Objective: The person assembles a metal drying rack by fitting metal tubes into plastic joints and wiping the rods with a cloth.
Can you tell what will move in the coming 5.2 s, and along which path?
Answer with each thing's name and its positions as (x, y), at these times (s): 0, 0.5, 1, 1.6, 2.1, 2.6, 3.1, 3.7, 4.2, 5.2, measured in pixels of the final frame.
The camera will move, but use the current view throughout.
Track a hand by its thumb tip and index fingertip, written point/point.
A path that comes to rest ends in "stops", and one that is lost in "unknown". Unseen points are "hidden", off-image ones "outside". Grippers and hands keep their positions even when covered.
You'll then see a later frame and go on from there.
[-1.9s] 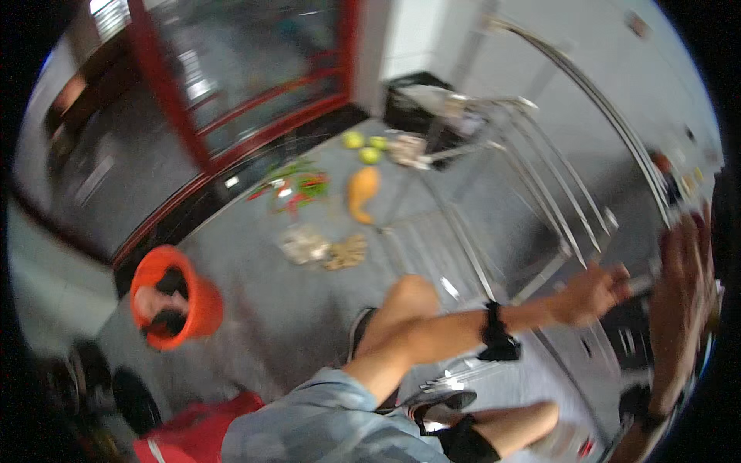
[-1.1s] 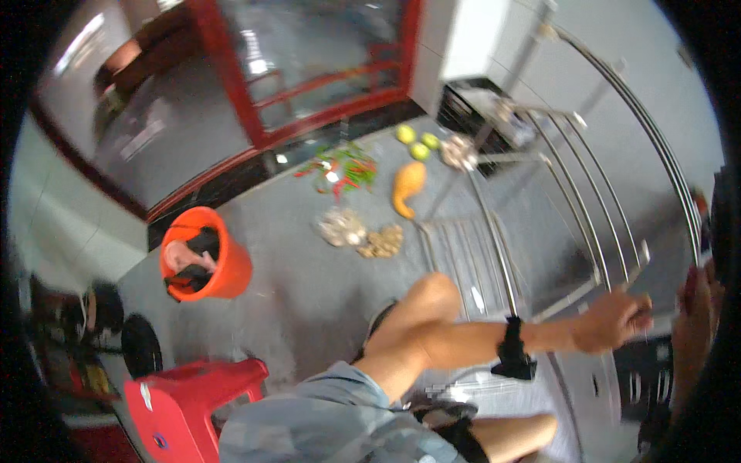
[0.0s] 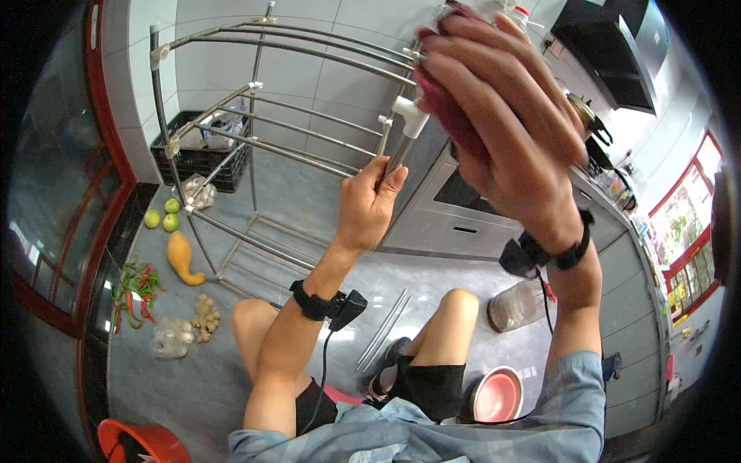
dark red cloth: (446, 98) (452, 82) (543, 118) (414, 112) (447, 98) (433, 77) (422, 117) (409, 209) (346, 258) (335, 266)
left hand: (409, 169)/(400, 179) (422, 181)/(412, 187) (405, 163)/(398, 183) (409, 168)/(393, 188) (416, 166)/(402, 181) (411, 160)/(397, 168) (398, 159)/(399, 165) (336, 163)/(337, 162) (325, 172)/(328, 162) (306, 238)/(294, 251)
right hand: (428, 108)/(435, 76) (428, 151)/(427, 114) (534, 109)/(539, 91) (425, 99)/(423, 79) (462, 110)/(442, 91) (433, 48)/(443, 39) (457, 99)/(451, 90) (415, 187)/(411, 176) (350, 261)/(350, 247) (331, 281)/(334, 263)

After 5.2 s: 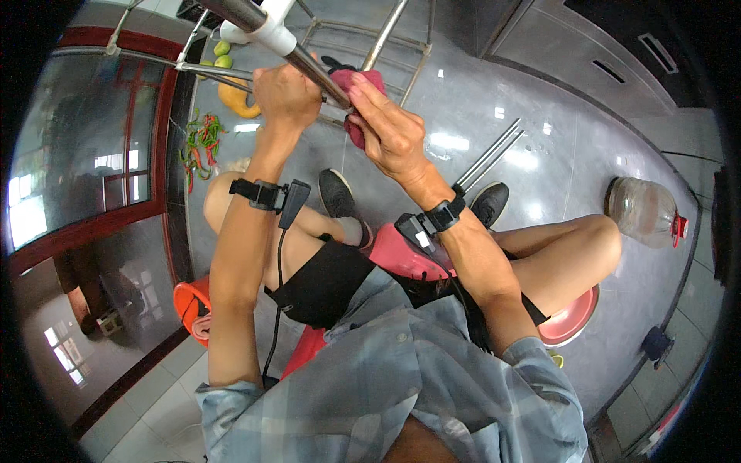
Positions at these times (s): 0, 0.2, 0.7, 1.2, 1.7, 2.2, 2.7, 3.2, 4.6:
dark red cloth: (357, 98) (358, 104) (361, 74) (380, 96) (414, 91) (392, 106) (439, 131) (298, 118) (280, 104)
left hand: (314, 62)/(306, 82) (312, 60)/(302, 82) (316, 57)/(312, 70) (321, 62)/(318, 75) (328, 51)/(323, 68) (341, 52)/(336, 67) (317, 67)/(312, 71) (296, 109)/(302, 103) (295, 100)/(273, 85)
right hand: (358, 119)/(350, 95) (361, 123)/(359, 106) (382, 101)/(368, 75) (357, 97)/(356, 92) (430, 73)/(414, 66) (393, 86)/(381, 85) (459, 108)/(439, 103) (377, 145)/(386, 124) (396, 93)/(374, 111)

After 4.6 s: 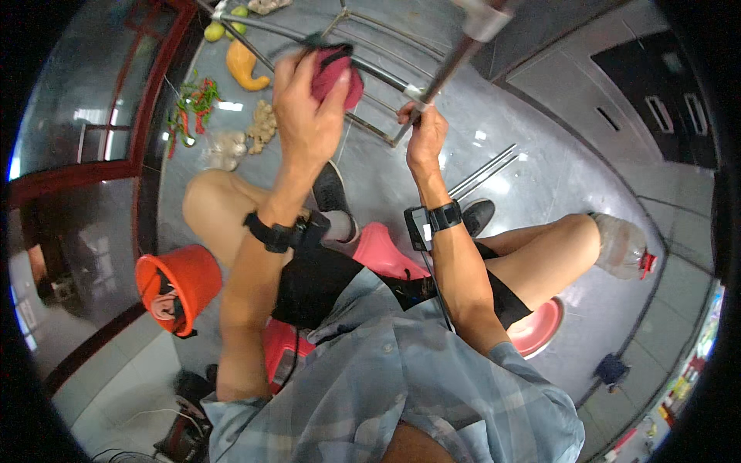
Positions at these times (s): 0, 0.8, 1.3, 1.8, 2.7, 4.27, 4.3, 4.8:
dark red cloth: (336, 76) (449, 101) (430, 91) (347, 126) hidden (445, 168) (446, 177) (512, 209)
short steel tube with holes: (468, 38) (468, 38) (468, 38) (468, 38) (469, 26) (454, 94) (452, 100) (450, 144)
left hand: (353, 78)/(335, 56) (428, 114)/(431, 103) (422, 106)/(436, 69) (364, 118)/(353, 112) (406, 105)/(402, 85) (422, 175)/(416, 168) (427, 164)/(420, 160) (453, 142)/(468, 144)
right hand: (432, 99)/(403, 111) (436, 112)/(423, 114) (430, 97)/(402, 114) (435, 99)/(427, 105) (415, 76)/(407, 75) (449, 141)/(450, 144) (448, 147)/(450, 150) (534, 184)/(521, 184)

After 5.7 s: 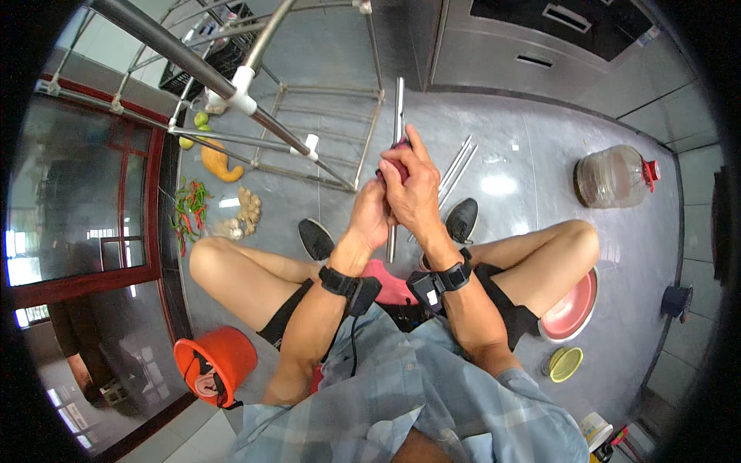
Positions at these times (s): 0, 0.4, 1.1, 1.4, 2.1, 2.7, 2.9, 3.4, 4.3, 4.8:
dark red cloth: (396, 160) (416, 153) (454, 123) (449, 132) (468, 132) (409, 143) (409, 141) (410, 131) (393, 178) (447, 179)
short steel tube with holes: (396, 168) (405, 188) (418, 180) (416, 188) (408, 153) (408, 127) (408, 121) (412, 116) (382, 168) (438, 163)
left hand: (382, 161)/(397, 165) (399, 184)/(407, 202) (400, 200)/(407, 222) (400, 204)/(402, 228) (384, 194)/(397, 212) (384, 183)/(402, 198) (380, 186)/(402, 200) (385, 190)/(403, 202) (356, 122)/(372, 127) (417, 84)/(429, 97)
right hand: (395, 153)/(398, 139) (404, 148)/(422, 130) (455, 101)/(458, 101) (458, 115)/(456, 122) (494, 116)/(488, 116) (421, 119)/(402, 113) (421, 119)/(399, 111) (440, 113)/(397, 106) (380, 164)/(382, 160) (431, 166)/(433, 175)

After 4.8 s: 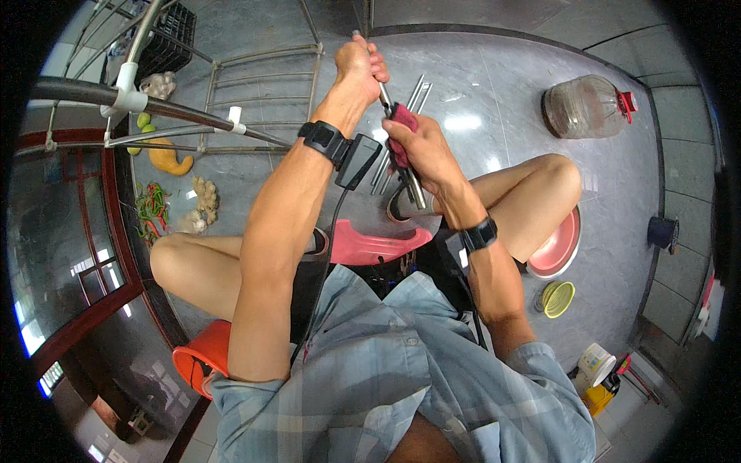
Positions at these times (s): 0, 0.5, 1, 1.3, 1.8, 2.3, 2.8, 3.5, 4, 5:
dark red cloth: (401, 130) (483, 201) (382, 160) (410, 221) (398, 149) (384, 85) outside outside outside outside
short steel tube with holes: (390, 113) (357, 98) (356, 103) (355, 107) (354, 149) (327, 121) (202, 133) (271, 41) (264, 36) (271, 37)
left hand: (355, 35)/(369, 46) (303, 24)/(324, 32) (318, 36)/(342, 39) (313, 32)/(332, 30) (344, 79)/(347, 87) (330, 118)/(328, 130) (189, 48)/(191, 48) outside outside outside
right hand: (380, 118)/(383, 127) (462, 176)/(455, 175) (364, 146)/(373, 148) (390, 208)/(390, 206) (386, 139)/(386, 144) (367, 73)/(378, 74) outside outside outside outside

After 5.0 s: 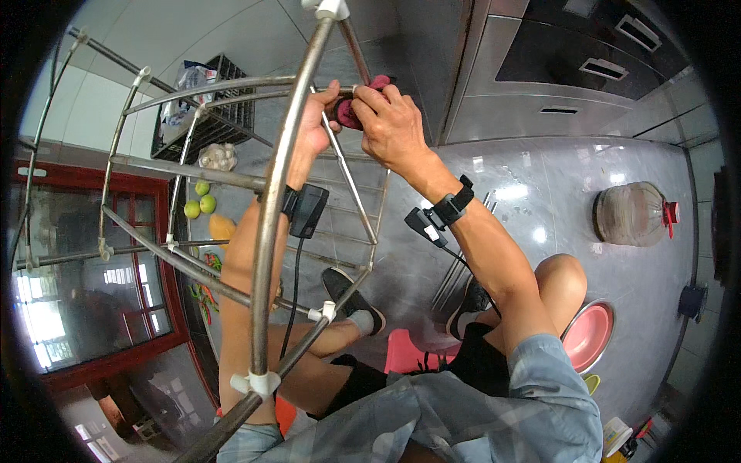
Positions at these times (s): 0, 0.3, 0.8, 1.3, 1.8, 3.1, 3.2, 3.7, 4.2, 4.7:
dark red cloth: (361, 102) (372, 91) (424, 217) (444, 218) (461, 219) (458, 268) stops
short steel tube with holes: (345, 168) (336, 170) (334, 217) (330, 225) (323, 227) (369, 204) stops
left hand: (332, 82)/(337, 89) (332, 84)/(338, 94) (307, 123)/(312, 131) (264, 168)/(276, 167) (264, 167)/(278, 165) (324, 255)/(315, 239) (343, 263)/(334, 250) (349, 270)/(342, 275) (353, 273)/(344, 284) (354, 274)/(342, 292)
right hand: (361, 121)/(356, 108) (344, 130)/(347, 124) (431, 213)/(433, 213) outside (445, 218)/(453, 213) (356, 194)/(357, 187) (356, 193)/(357, 186) (351, 189)/(354, 186) (348, 189)/(350, 187) (351, 182)/(353, 184)

